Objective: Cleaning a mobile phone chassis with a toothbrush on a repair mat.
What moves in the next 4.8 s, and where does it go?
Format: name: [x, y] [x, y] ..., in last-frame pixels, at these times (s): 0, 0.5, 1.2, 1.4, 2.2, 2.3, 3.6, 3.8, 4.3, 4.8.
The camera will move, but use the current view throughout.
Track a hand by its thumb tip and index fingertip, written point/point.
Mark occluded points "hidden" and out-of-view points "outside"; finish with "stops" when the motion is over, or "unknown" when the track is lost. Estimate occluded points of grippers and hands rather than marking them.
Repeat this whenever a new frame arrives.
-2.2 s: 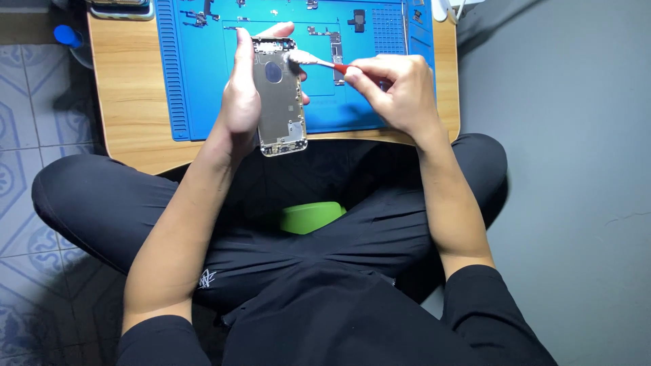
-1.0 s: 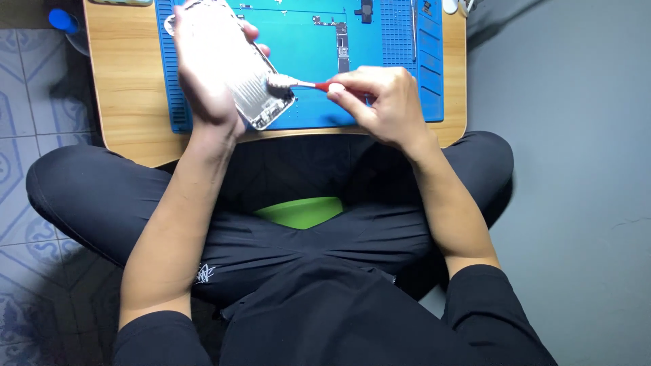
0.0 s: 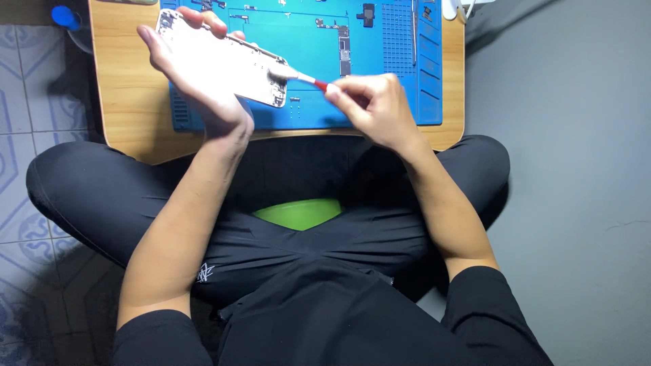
metal phone chassis: [222, 59] [226, 51] [232, 59] [216, 51] [203, 49] [222, 53] [222, 55] [234, 57] [265, 81] [283, 102]
red and white toothbrush: [320, 84] [317, 86] [299, 102] [308, 96] [308, 95] [297, 100] [325, 85] [329, 75] [334, 81] [337, 66]
left hand: [142, 49]/[198, 19] [145, 62]/[191, 7] [172, 65]/[216, 21] [137, 65]/[201, 13] [137, 67]/[181, 3] [175, 69]/[180, 22] [131, 43]/[199, 7] [183, 21]/outside [217, 20]/[261, 13] [259, 29]/[300, 44]
right hand: [328, 92]/[324, 90] [325, 95]/[320, 92] [309, 111]/[303, 111] [317, 105]/[308, 104] [326, 106]/[312, 96] [315, 110]/[301, 102] [336, 92]/[331, 86] [339, 83]/[335, 71] [343, 85]/[340, 79] [349, 70]/[345, 61]

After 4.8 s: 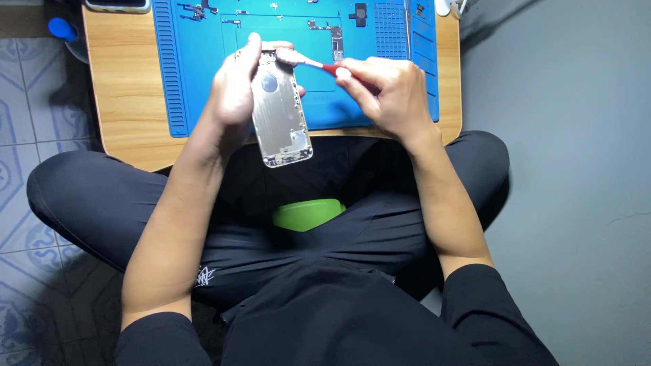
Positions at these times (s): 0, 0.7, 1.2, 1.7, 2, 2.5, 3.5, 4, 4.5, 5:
metal phone chassis: [277, 107] [287, 122] [273, 118] [286, 122] [269, 117] [266, 66] [267, 31] [250, 26] stops
red and white toothbrush: [329, 68] [318, 74] [332, 73] [338, 74] [340, 72] [339, 57] [315, 68] [331, 48] [328, 50] [312, 69]
left hand: [250, 36]/[292, 49] [313, 80]/[326, 77] [222, 31]/[316, 83] [253, 43]/[323, 84] [219, 34]/[301, 95] [217, 26]/[243, 9] [221, 21]/[245, 21] [202, 24]/[226, 22] [199, 24]/[220, 7] [202, 27]/[219, 11]
right hand: [340, 72]/[336, 63] [329, 82]/[327, 69] [341, 78]/[338, 64] [350, 77]/[345, 65] [348, 75]/[345, 59] [338, 81]/[331, 83] [326, 75]/[324, 67] [344, 57]/[341, 48] [347, 63]/[339, 58] [330, 82]/[324, 72]

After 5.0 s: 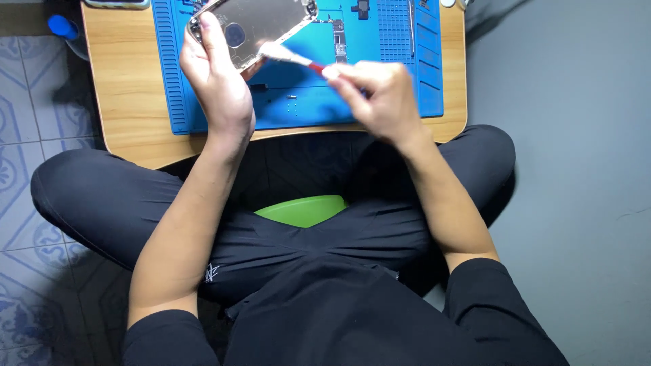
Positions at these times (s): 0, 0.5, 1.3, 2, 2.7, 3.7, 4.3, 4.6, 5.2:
metal phone chassis: [252, 24] [254, 25] [227, 16] [253, 26] [254, 41] [282, 62] [285, 62] [280, 42] [280, 42]
red and white toothbrush: [314, 67] [310, 74] [349, 42] [314, 72] [415, 18] [403, 37] [421, 20] outside outside
left hand: [205, 25]/[222, 9] [207, 26]/[229, 15] [174, 21]/outside [206, 29]/[219, 3] [217, 21]/[216, 0] [256, 34]/[252, 39] [262, 39]/[260, 39] [258, 31]/[252, 39] [261, 31]/[259, 38]
right hand: [332, 80]/[326, 70] [327, 83]/[322, 74] [365, 54]/[362, 44] [332, 86]/[328, 77] [418, 30]/[415, 37] [402, 42]/[402, 44] [422, 32]/[423, 24] outside outside

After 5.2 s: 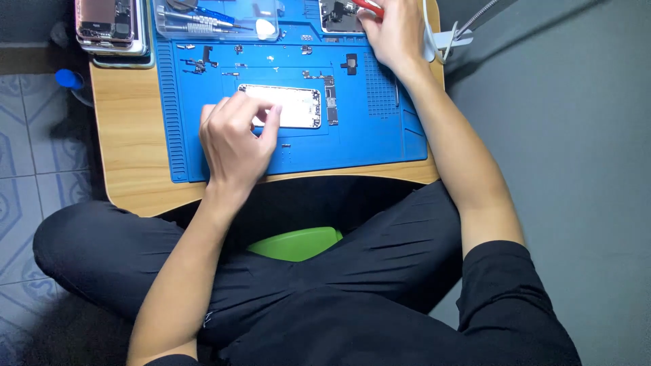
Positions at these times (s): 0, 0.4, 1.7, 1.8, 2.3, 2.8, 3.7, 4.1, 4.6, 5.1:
red and white toothbrush: [370, 7] [374, 7] [324, 74] [329, 88] [331, 86] [322, 109] [334, 94] [325, 109] [330, 101] [322, 109]
black charging port flex cable: hidden hidden [271, 111] [271, 111] [275, 105] [274, 99] [278, 98] [282, 97] stops
left hand: [273, 105]/[271, 111] [272, 103]/[270, 109] [277, 106]/[276, 113] [276, 105]/[276, 115] [278, 100]/[274, 108] [276, 98]/[279, 99] [280, 94]/[283, 98] [283, 95]/[286, 97] [285, 96]/[287, 99] [287, 98]/[287, 103]
right hand: [362, 12]/outside [366, 18]/outside [339, 88]/[341, 72] [343, 94]/[342, 86] [339, 98]/[332, 84] [321, 121]/[322, 109] [337, 107]/[338, 95] [324, 119]/[327, 107] [330, 113]/[333, 101] [323, 121]/[325, 109]

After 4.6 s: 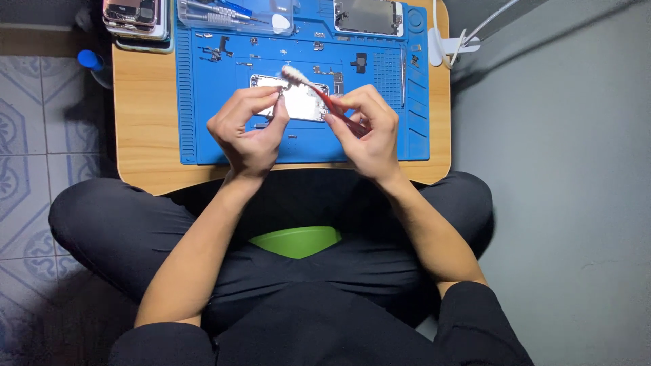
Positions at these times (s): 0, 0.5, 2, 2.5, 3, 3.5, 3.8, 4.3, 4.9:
red and white toothbrush: [325, 100] [317, 107] [316, 106] [316, 107] [320, 108] [327, 105] [327, 107] [346, 93] [338, 111]
black charging port flex cable: [279, 94] [278, 96] [276, 91] [273, 94] [280, 99] [262, 90] [263, 89] [270, 92] [270, 92]
left hand: [281, 92]/[282, 95] [282, 95]/[281, 100] [280, 89]/[277, 90] [277, 89]/[275, 89] [283, 105]/[280, 101] [263, 92]/[262, 94] [263, 90]/[265, 90] [272, 93]/[274, 91] [273, 93]/[273, 95]
right hand: [325, 112]/[328, 100] [317, 120]/[320, 108] [315, 114]/[319, 105] [318, 114]/[319, 107] [321, 119]/[326, 113] [330, 114]/[337, 109] [332, 115]/[335, 110] [351, 103]/[356, 95] [338, 117]/[343, 112]

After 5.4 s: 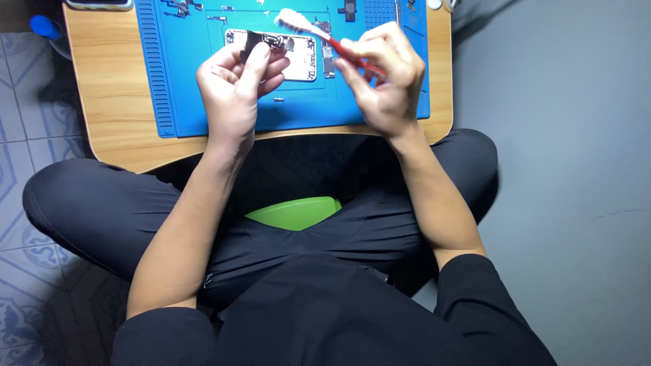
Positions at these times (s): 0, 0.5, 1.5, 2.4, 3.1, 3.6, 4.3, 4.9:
red and white toothbrush: [336, 45] [330, 46] [314, 65] [313, 63] [326, 49] [327, 57] [348, 48] [335, 54]
black charging port flex cable: [264, 44] [271, 43] [276, 44] [274, 43] [274, 46] [271, 48] [323, 64] [316, 74]
left hand: [263, 50]/[268, 48] [264, 54]/[277, 54] [266, 62]/[279, 54] [265, 60]/[282, 54] [266, 62]/[277, 60] [268, 62]/[281, 54] [296, 99]/[314, 67] [305, 80]/[311, 65]
right hand: [336, 61]/[343, 49] [334, 58]/[340, 49] [318, 75]/[324, 66] [318, 67]/[320, 61] [331, 56]/[335, 52] [332, 64]/[335, 57] [324, 81]/[322, 86] [330, 86]/[328, 89]

